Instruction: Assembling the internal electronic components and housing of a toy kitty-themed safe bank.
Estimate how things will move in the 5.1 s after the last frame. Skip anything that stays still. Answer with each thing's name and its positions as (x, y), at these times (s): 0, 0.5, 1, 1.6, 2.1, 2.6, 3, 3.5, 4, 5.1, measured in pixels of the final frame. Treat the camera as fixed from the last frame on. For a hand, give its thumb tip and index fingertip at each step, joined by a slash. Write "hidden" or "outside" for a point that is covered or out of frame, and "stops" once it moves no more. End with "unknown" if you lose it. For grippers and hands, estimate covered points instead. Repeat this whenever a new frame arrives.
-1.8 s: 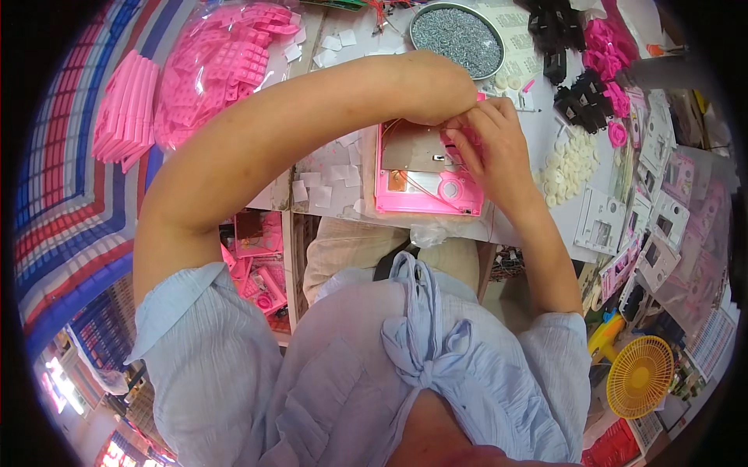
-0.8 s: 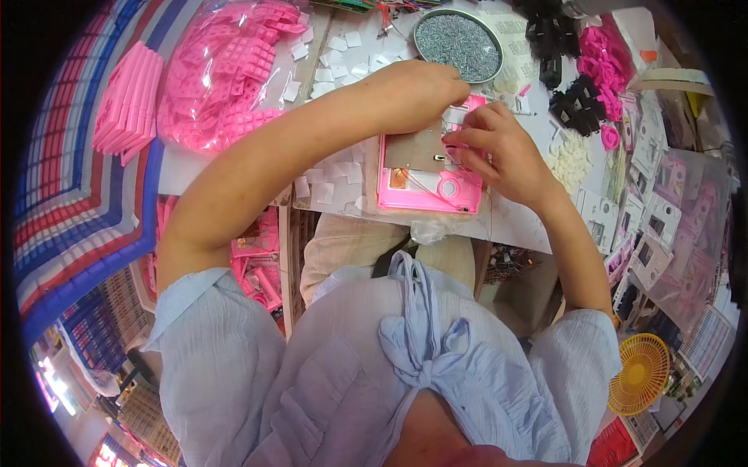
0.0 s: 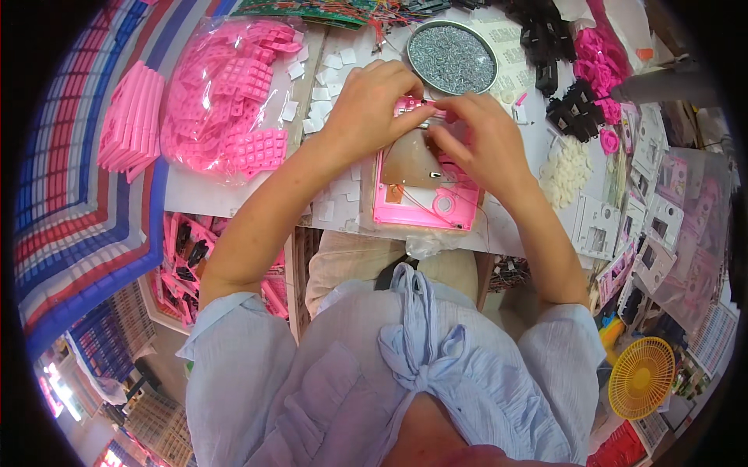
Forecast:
black battery compartment: (546, 75) (546, 75) (546, 75) (546, 75) (544, 78) (525, 122) (424, 152) (424, 149) (422, 156) (411, 164)
left hand: (427, 108)/(411, 96) (423, 131)/(421, 119) (417, 137)/(423, 126) (415, 138)/(415, 130) (410, 140)/(412, 130) (401, 128)/(402, 118) (411, 136)/(413, 129) (404, 142)/(405, 132) (392, 161)/(400, 151) (406, 147)/(399, 139)
right hand: (436, 128)/(444, 115) (441, 132)/(443, 119) (451, 160)/(436, 119) (466, 163)/(449, 124) (530, 90)/(547, 69) (551, 129)/(542, 111) (431, 163)/(434, 123) (442, 169)/(439, 127) (437, 177)/(423, 144) (439, 181)/(435, 160)

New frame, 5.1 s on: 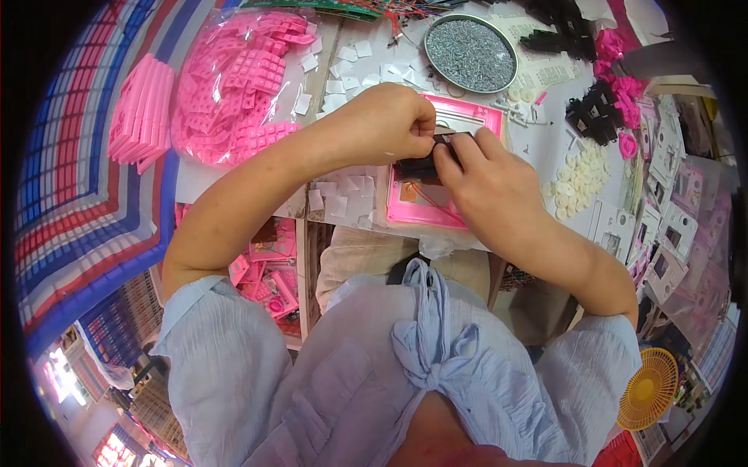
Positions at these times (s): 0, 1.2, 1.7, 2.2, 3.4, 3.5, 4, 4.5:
black battery compartment: (428, 161) (458, 156) (458, 156) (458, 156) (435, 160) (435, 159) (449, 159) (450, 119)
gray electric screwdriver: (664, 58) (613, 32) (656, 171) (649, 211) (596, 221) (593, 230) (619, 90) hidden
left hand: (423, 144)/(415, 135) (465, 51)/(462, 48) (468, 148)/(469, 137) (454, 180)/(450, 168) (432, 182)/(431, 140) (432, 182)/(431, 143) (428, 182)/(428, 144) (425, 162)/(401, 107)
right hand: (456, 180)/(452, 159) (580, 24)/outside (617, 147)/(618, 97) (583, 213)/(594, 150) (460, 173)/(479, 145) (451, 175)/(471, 158) (465, 166)/(466, 69) (475, 119)/(471, 106)

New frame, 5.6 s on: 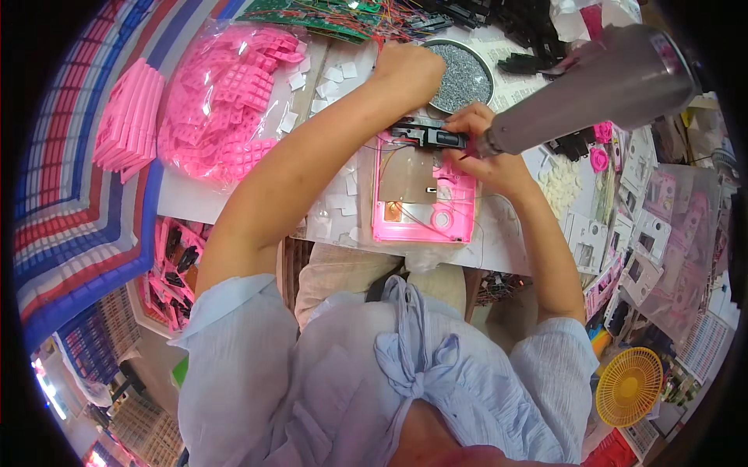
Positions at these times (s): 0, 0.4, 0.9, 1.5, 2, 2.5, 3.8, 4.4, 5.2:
pink housing panel with circuit board: (425, 183) (425, 183) (425, 183) (425, 183) (424, 183) (206, 309) hidden hidden hidden
black battery compartment: (428, 134) (432, 135) (432, 135) (443, 139) (444, 139) (198, 273) hidden hidden hidden
gray electric screwdriver: (590, 93) (579, 39) (622, 177) (588, 112) (548, 80) hidden (605, 73) stops
magenta wheel knob: hidden hidden hidden hidden hidden hidden (467, 224) (443, 191) (426, 192)
small black plastic latch housing: hidden hidden hidden hidden hidden (555, 134) (542, 123) stops
left hand: (430, 81)/(426, 78) (445, 81)/(438, 81) (442, 177)/(444, 169) (437, 151)/(441, 133) (439, 156)/(448, 126) (199, 292)/(199, 249) (472, 250)/(478, 200) (415, 244)/(428, 207) (118, 85)/(121, 71)
right hand: (453, 156)/(450, 126) (595, 59)/outside (579, 163)/(577, 139) (531, 91)/(531, 94) (480, 92)/(479, 78) (555, 143)/(550, 109) (476, 223)/(479, 204) (448, 180)/(458, 179) (449, 188)/(450, 171)

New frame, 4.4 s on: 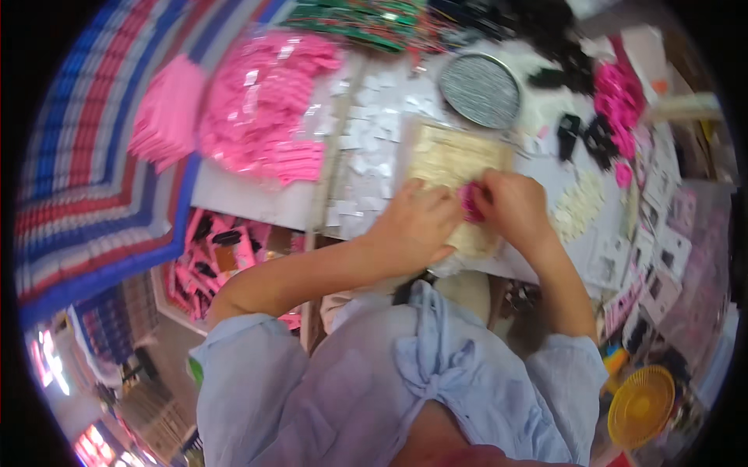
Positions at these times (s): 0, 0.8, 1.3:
magenta wheel knob: (472, 201) (456, 201) (447, 199)
empty pink housing panel: hidden (100, 88) (258, 104)
left hand: (443, 250)/(458, 215) (159, 78)/(161, 65) (247, 120)/(270, 93)
right hand: (478, 190)/(487, 190) (478, 198)/(480, 181) (633, 241)/(642, 235)

